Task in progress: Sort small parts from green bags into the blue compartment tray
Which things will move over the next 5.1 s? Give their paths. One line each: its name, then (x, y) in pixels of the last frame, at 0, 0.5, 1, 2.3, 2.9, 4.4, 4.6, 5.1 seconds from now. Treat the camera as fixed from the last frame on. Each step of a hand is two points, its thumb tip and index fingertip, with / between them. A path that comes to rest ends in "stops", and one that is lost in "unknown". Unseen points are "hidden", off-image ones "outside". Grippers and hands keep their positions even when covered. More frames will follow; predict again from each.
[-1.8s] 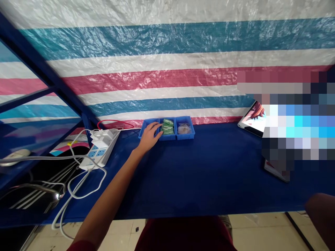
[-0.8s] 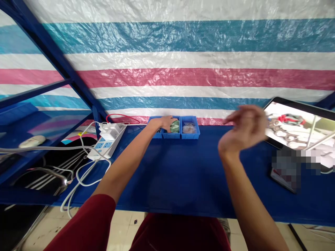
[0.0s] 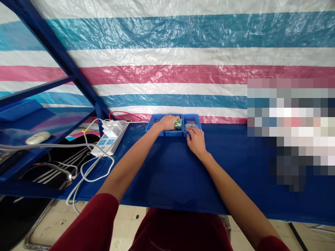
bunch of green plastic bags: (177, 124) (174, 125) (173, 144) (176, 148) (170, 149) (174, 155) stops
bunch of clear plastic bags: (191, 125) (191, 125) (189, 127) (187, 118) (181, 143) (192, 153) stops
left hand: (176, 129)/(179, 122) (174, 131)/(177, 119) (170, 150)/(177, 136) (176, 155)/(178, 138) (166, 150)/(171, 130) (173, 149)/(180, 143) (177, 157)/(181, 144) (173, 154)/(175, 143)
right hand: (188, 135)/(184, 131) (190, 132)/(186, 129) (191, 128)/(188, 122) (186, 120)/(184, 116) (179, 144)/(179, 136) (198, 119)/(198, 119) (199, 117)/(199, 117) (194, 130)/(195, 134)

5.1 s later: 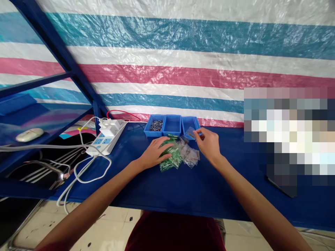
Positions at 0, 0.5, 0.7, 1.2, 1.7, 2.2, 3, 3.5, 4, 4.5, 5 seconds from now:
bunch of green plastic bags: (172, 157) (171, 157) (171, 157) (167, 157) (167, 155) (169, 156) (168, 152) (168, 154) (170, 154) (169, 153) (158, 148)
bunch of clear plastic bags: (190, 155) (184, 152) (181, 152) (177, 150) (178, 149) (179, 151) (179, 150) (179, 152) (180, 151) (181, 152) (193, 160)
left hand: (171, 155)/(173, 144) (172, 161)/(177, 141) (170, 162)/(175, 141) (165, 155)/(171, 143) (163, 156)/(173, 143) (165, 166)/(173, 143) (163, 155)/(170, 144) (164, 171)/(172, 145) (167, 158)/(172, 142) (163, 145)/(167, 137) (153, 131)/(153, 131)
right hand: (193, 131)/(194, 136) (182, 164)/(184, 142) (179, 164)/(183, 141) (175, 160)/(177, 145) (175, 159)/(178, 150) (175, 165)/(181, 143) (176, 157)/(180, 139) (174, 162)/(178, 141) (170, 166)/(176, 143) (174, 162)/(176, 141) (180, 151)/(178, 140)

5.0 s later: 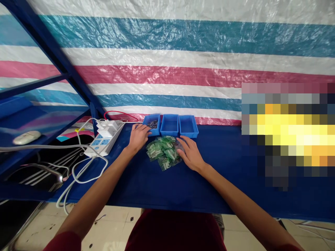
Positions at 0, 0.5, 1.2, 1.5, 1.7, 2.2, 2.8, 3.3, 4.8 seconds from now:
small blue plastic bin: (152, 125) (169, 128) (174, 128) (175, 129) (174, 129) (173, 130) (171, 131) (173, 130) (151, 125)
heap of small metal screws: (153, 125) (171, 130) (177, 137) (180, 141) (181, 146) (181, 149) stops
left hand: (151, 131)/(151, 131) (173, 143)/(176, 142) (182, 162)/(185, 146) (183, 163)/(186, 147) (182, 162)/(186, 148) (182, 162)/(186, 148) (182, 162)/(185, 148) (182, 162)/(185, 146) (145, 130)/(149, 130)
right hand: (178, 150)/(176, 139) (181, 128)/(175, 129) (184, 136)/(185, 125) (184, 139)/(185, 127) (184, 140)/(184, 127) (183, 142)/(182, 128) (183, 143)/(181, 130) (184, 142)/(183, 128) (188, 136)/(193, 129)

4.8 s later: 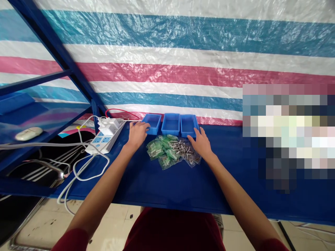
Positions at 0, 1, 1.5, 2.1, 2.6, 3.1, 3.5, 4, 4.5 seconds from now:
bunch of clear plastic bags: (193, 158) (193, 158) (193, 158) (193, 158) (193, 158) (188, 155) (183, 155) hidden hidden
left hand: (146, 128)/(150, 129) (150, 131)/(154, 131) (150, 131)/(155, 131) (151, 133)/(157, 131) (152, 132)/(159, 127) (176, 172)/(185, 155) (171, 164)/(178, 150) (166, 157)/(171, 145) (166, 159)/(173, 143)
right hand: (189, 135)/(194, 128) (190, 132)/(193, 130) (191, 132)/(193, 131) (191, 132)/(193, 131) (192, 131)/(194, 127) (184, 173)/(182, 147) (178, 163)/(179, 142) (175, 156)/(175, 140) (175, 161)/(174, 142)

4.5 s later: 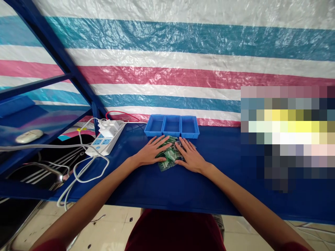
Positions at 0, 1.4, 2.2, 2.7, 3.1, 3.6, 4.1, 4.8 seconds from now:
left hand: (166, 160)/(173, 144) (166, 161)/(170, 144) (167, 153)/(171, 140) (167, 156)/(170, 139) (167, 157)/(170, 139) (168, 159)/(170, 139) (167, 156)/(170, 139) (165, 138)/(167, 132)
right hand: (175, 162)/(174, 143) (173, 161)/(173, 142) (172, 157)/(173, 138) (173, 158)/(175, 137) (173, 158)/(174, 138) (174, 158)/(174, 139) (173, 159)/(175, 138) (184, 139)/(181, 135)

